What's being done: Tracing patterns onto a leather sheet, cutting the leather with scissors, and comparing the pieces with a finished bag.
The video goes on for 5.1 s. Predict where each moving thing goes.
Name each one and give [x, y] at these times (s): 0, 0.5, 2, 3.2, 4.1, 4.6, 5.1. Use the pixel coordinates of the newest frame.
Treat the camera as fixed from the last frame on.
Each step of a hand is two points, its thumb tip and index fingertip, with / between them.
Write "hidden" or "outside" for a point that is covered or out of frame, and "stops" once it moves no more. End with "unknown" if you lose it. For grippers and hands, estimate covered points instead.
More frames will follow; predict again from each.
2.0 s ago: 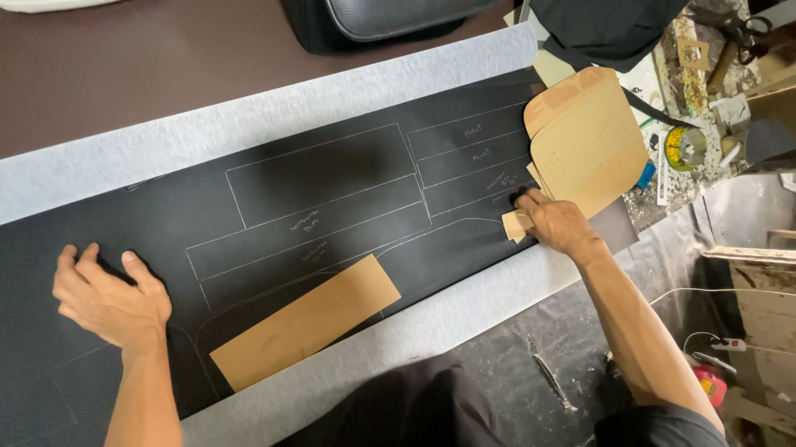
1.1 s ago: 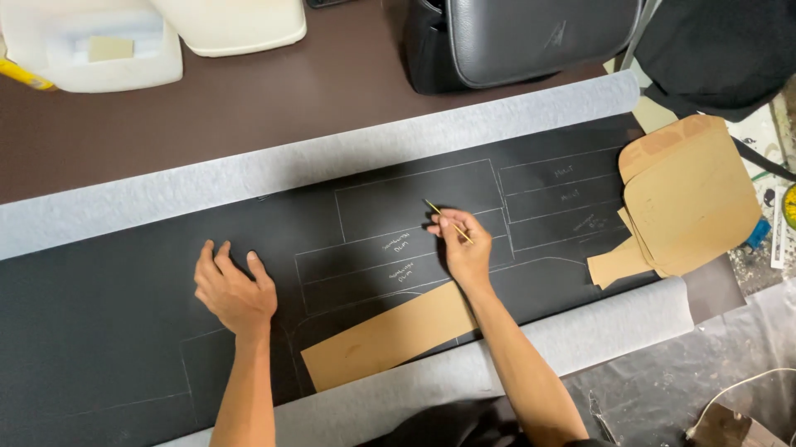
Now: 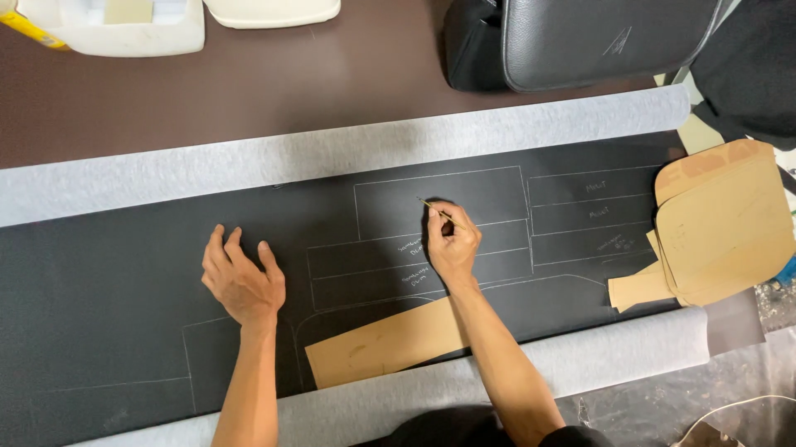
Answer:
thin gold marking pen: [442, 212] [440, 213] [444, 211] [460, 204] [462, 205] [469, 206] [471, 203]
right hand: [432, 209]/[430, 208] [431, 211]/[427, 209] [436, 210]/[434, 208] [456, 204]/[453, 203] [454, 204]/[452, 202] [457, 203]/[455, 201] [463, 201]/[459, 199]

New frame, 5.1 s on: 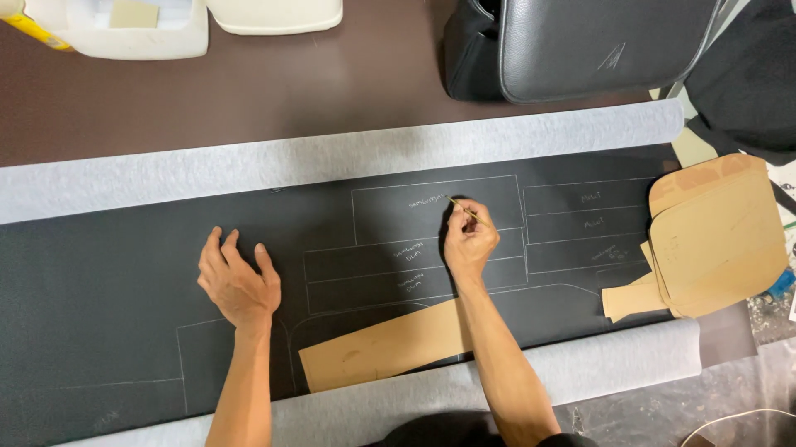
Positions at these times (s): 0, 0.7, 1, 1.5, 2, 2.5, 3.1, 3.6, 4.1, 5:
thin gold marking pen: [466, 211] [450, 221] [450, 219] [458, 222] [461, 220] [460, 221] [460, 220] [453, 222] stops
right hand: [459, 209]/[455, 207] [443, 220]/[441, 218] [446, 219]/[444, 218] [450, 221]/[448, 219] [451, 218]/[450, 217] [451, 218]/[451, 217] [451, 218]/[451, 217] [445, 221]/[443, 219] stops

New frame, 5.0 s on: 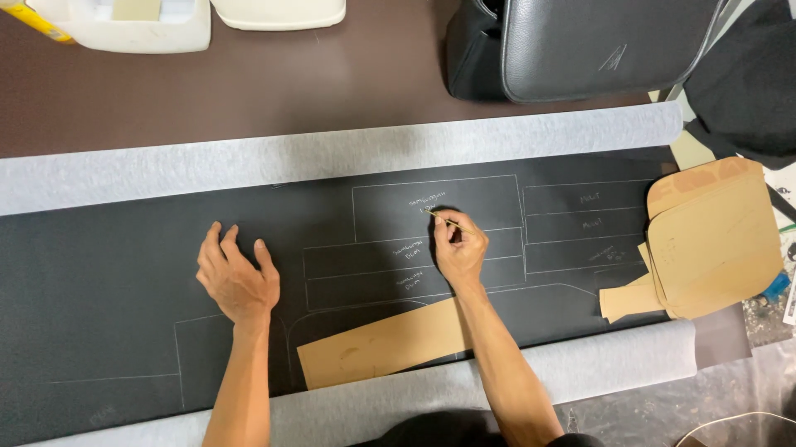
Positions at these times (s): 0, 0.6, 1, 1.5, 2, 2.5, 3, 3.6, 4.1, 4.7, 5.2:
thin gold marking pen: [448, 221] [454, 220] [458, 222] [453, 225] [450, 230] [449, 228] [452, 227] [452, 227] [459, 229] [465, 222] [555, 288]
right hand: [439, 219]/[437, 217] [448, 221]/[447, 219] [450, 220]/[449, 218] [447, 225]/[446, 223] [442, 228]/[440, 226] [444, 228]/[442, 226] [448, 227]/[446, 225] [446, 227]/[446, 225] [451, 225]/[450, 224] [463, 223]/[462, 220] [552, 281]/[538, 286]

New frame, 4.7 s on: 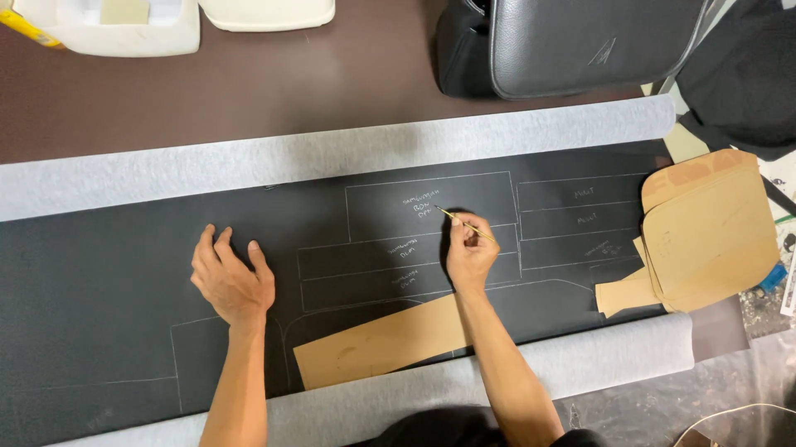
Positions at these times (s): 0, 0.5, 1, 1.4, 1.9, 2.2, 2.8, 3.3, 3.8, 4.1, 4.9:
thin gold marking pen: [459, 220] [550, 284] [550, 285] [547, 284] [545, 283] [544, 284] [550, 282] [519, 337] [468, 339] [458, 330] [536, 416]
long rectangular cardboard template: [378, 343] [378, 343] [378, 343] [378, 343] [378, 343] [378, 343] [378, 343] [378, 343] [381, 344] [378, 330] [443, 341]
left hand: [250, 245]/[228, 232] [253, 244]/[229, 233] [255, 244]/[231, 235] [254, 243]/[232, 235] [250, 244]/[229, 236] [250, 246]/[228, 235] [251, 243]/[229, 233] [249, 241]/[227, 231] [222, 245]/[216, 229] [336, 377]/[332, 348] [417, 412]/[419, 394]
right hand: [457, 221]/[456, 218] [547, 277]/[533, 283] [543, 279]/[532, 287] [540, 276]/[534, 291] [540, 274]/[533, 291] [539, 276]/[532, 292] [547, 273]/[531, 284] [525, 332]/[525, 318] [454, 352]/[475, 332] [436, 353]/[471, 326] [524, 405]/[519, 415]

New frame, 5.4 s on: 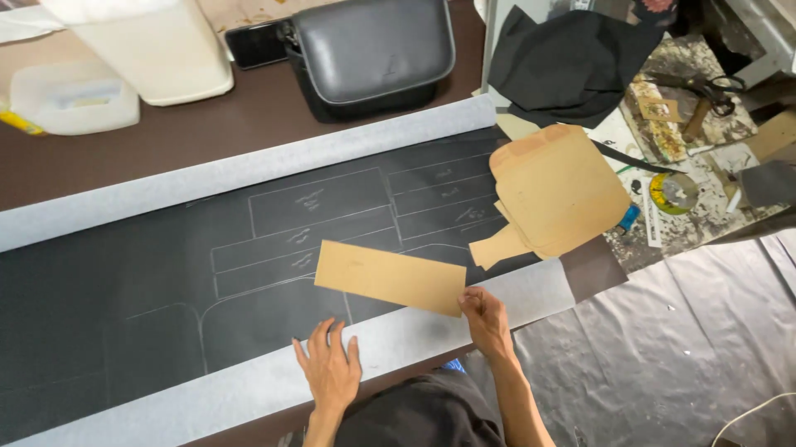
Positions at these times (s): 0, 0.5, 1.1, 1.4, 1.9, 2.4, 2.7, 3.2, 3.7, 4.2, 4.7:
thin gold marking pen: hidden hidden hidden [586, 271] [596, 244] [575, 239] [565, 234] stops
long rectangular cardboard template: [391, 278] [530, 195] [555, 203] [541, 192] [538, 188] [530, 183] [525, 176] [525, 176] [524, 181] stops
stack of cardboard templates: [558, 192] [558, 192] [558, 192] [558, 191] [556, 189] [550, 185] [547, 179] [549, 175] [547, 180] stops
black leather flap bag: [373, 58] [373, 58] [373, 58] [373, 58] [373, 58] [373, 58] [373, 58] [373, 58] [396, 25] [385, 14] [382, 17]
left hand: [351, 338]/[342, 326] [362, 333]/[348, 323] [362, 332]/[346, 324] [359, 332]/[343, 324] [361, 333]/[344, 324] [361, 331]/[345, 324] [362, 329]/[347, 324] [376, 164]/[359, 130] outside outside outside
right hand: [464, 298]/[461, 306] [585, 245]/[584, 250] [597, 253]/[597, 253] [595, 240]/[592, 238] [586, 223]/[587, 228] [566, 219]/[567, 219] [553, 210]/[557, 213] [550, 212]/[561, 221] [554, 216]/[553, 222] [556, 213]/[554, 217] [555, 219]/[561, 228]

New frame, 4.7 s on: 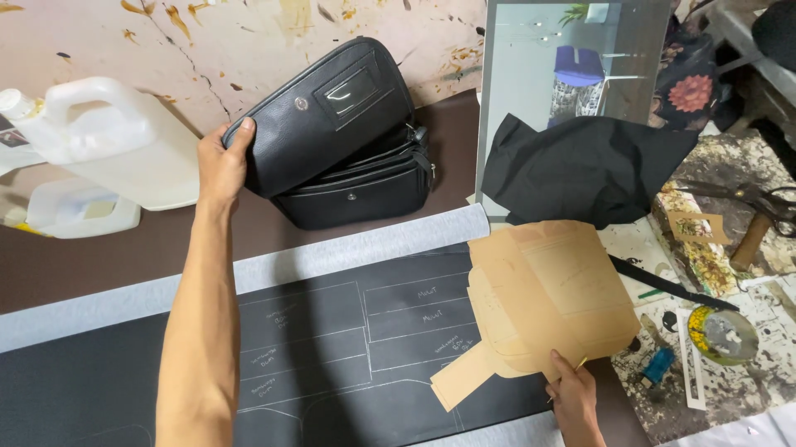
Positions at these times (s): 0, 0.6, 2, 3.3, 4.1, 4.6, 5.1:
black leather flap bag: [341, 147] [341, 148] [343, 168] [341, 166] [333, 138] [340, 141] [334, 135]
left hand: [249, 120]/[248, 143] [249, 125]/[240, 149] [271, 172]/[272, 176] [268, 171]/[271, 175] [248, 90]/[246, 98] [280, 82]/[271, 90] [238, 74]/[194, 60]

